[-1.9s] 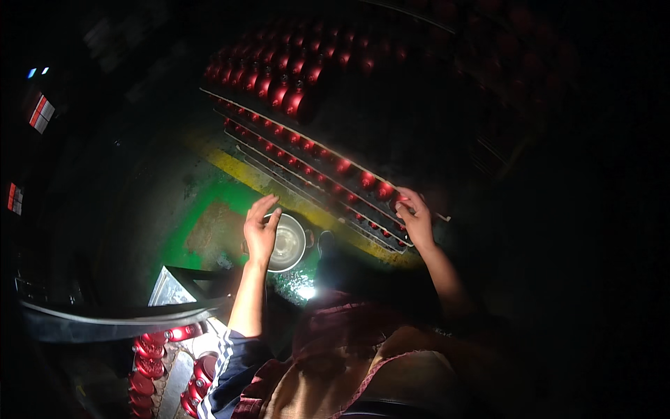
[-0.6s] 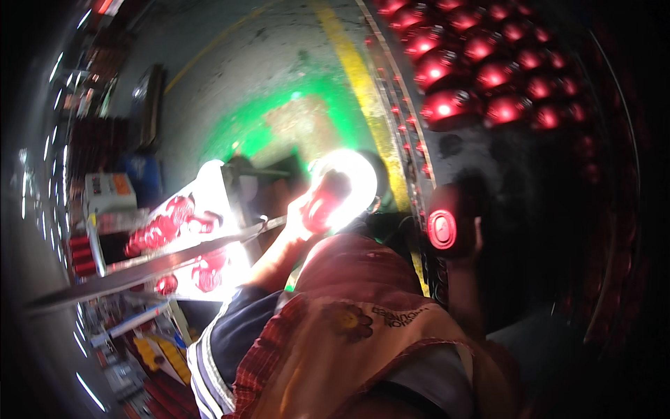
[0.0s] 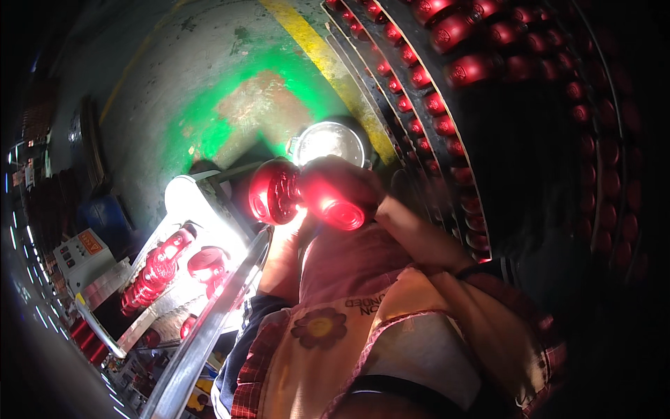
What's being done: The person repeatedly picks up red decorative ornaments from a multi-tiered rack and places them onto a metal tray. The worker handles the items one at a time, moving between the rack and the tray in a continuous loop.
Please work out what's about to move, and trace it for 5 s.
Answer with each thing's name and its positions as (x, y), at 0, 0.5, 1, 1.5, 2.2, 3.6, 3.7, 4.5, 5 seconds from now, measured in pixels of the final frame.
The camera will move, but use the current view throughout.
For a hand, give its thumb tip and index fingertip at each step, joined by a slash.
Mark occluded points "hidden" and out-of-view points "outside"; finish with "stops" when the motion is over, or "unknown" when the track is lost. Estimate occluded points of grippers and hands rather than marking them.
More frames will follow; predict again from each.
red round flask-shaped ornament: (274, 192) (382, 157) (512, 138) (509, 132) stops
red round flask-shaped ornament: (335, 195) (508, 174) (545, 169) (544, 166) (542, 160) stops
red round flask-shaped ornament: (471, 70) (471, 70) (471, 70) (483, 69) (439, 79) (329, 111) (340, 105) (486, 78) hidden
red round flask-shaped ornament: (520, 68) (520, 68) (520, 68) (517, 67) (547, 71) (506, 216) (518, 223) (545, 206) hidden
left hand: (274, 187)/(298, 166) (363, 148)/(361, 117) (511, 150)/(526, 145) (488, 90)/(505, 74) (432, 91)/(433, 58) (307, 113)/(326, 94) (320, 101)/(329, 80) (497, 98)/(510, 95) (515, 127)/(526, 111)
right hand: (337, 180)/(319, 168) (514, 180)/(523, 158) (540, 163)/(550, 149) (520, 68)/(524, 49) (543, 68)/(555, 52) (520, 205)/(512, 182) (535, 219)/(533, 197) (550, 196)/(553, 187) (550, 179)/(559, 167)

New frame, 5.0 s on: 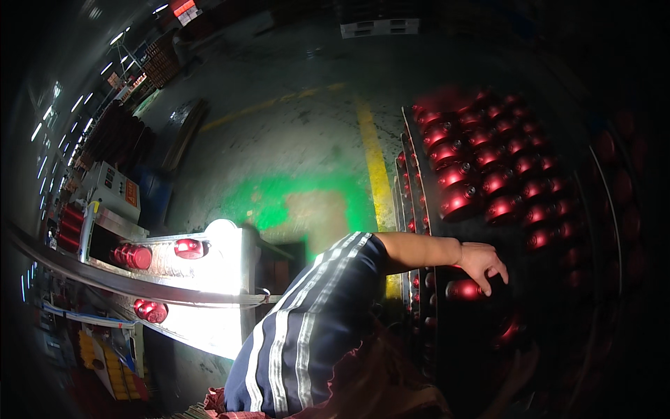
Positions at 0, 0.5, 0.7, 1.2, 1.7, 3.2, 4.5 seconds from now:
red round flask-shaped ornament: (465, 290) (463, 290) (457, 299) (310, 395) (183, 382) (155, 309) hidden
red round flask-shaped ornament: (509, 331) (504, 337) (505, 342) (419, 377) (249, 396) (172, 312) hidden
red round flask-shaped ornament: hidden hidden hidden (344, 378) (178, 390) (144, 309) hidden
red round flask-shaped ornament: hidden hidden hidden (423, 407) hidden (180, 315) hidden
left hand: (484, 294)/(502, 282) (477, 301)/(489, 298) (471, 308)/(482, 301) (325, 386)/(339, 378) (184, 378)/(183, 370) (145, 294)/(146, 290) (308, 313)/(312, 312)
right hand: (520, 354)/(535, 343) (516, 338)/(521, 328) (515, 343)/(520, 334) (437, 390)/(443, 382) (259, 404)/(258, 397) (179, 302)/(178, 296) (428, 413)/(443, 410)

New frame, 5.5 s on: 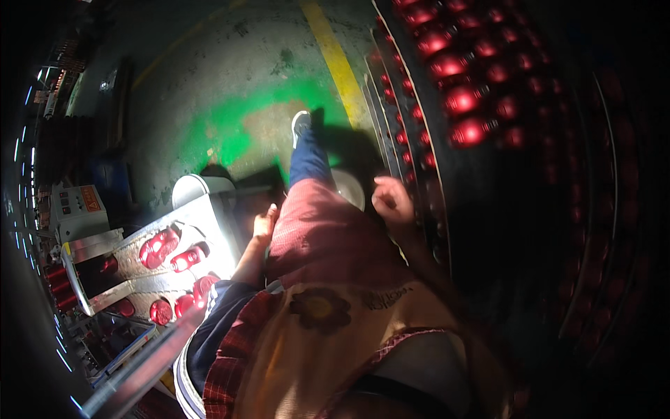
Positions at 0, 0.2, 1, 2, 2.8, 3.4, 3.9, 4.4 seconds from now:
red round flask-shaped ornament: hidden hidden hidden hidden (435, 26) (433, 29) (401, 46) (400, 173)
red round flask-shaped ornament: hidden hidden hidden hidden (454, 59) (462, 67) (381, 117) (352, 229)
left hand: (273, 205)/(278, 215) (279, 177)/(282, 182) (200, 92)/(206, 96) (296, 76)/(297, 79) (401, 12)/(416, 11) (426, 35)/(443, 29) (407, 44)/(414, 62) (414, 160)/(399, 192)
right hand: (373, 199)/(376, 180) (360, 150)/(364, 135) (265, 21)/(263, 17) (209, 69)/(205, 78) (350, 75)/(367, 77) (451, 63)/(468, 61) (372, 127)/(387, 155) (345, 243)/(363, 244)

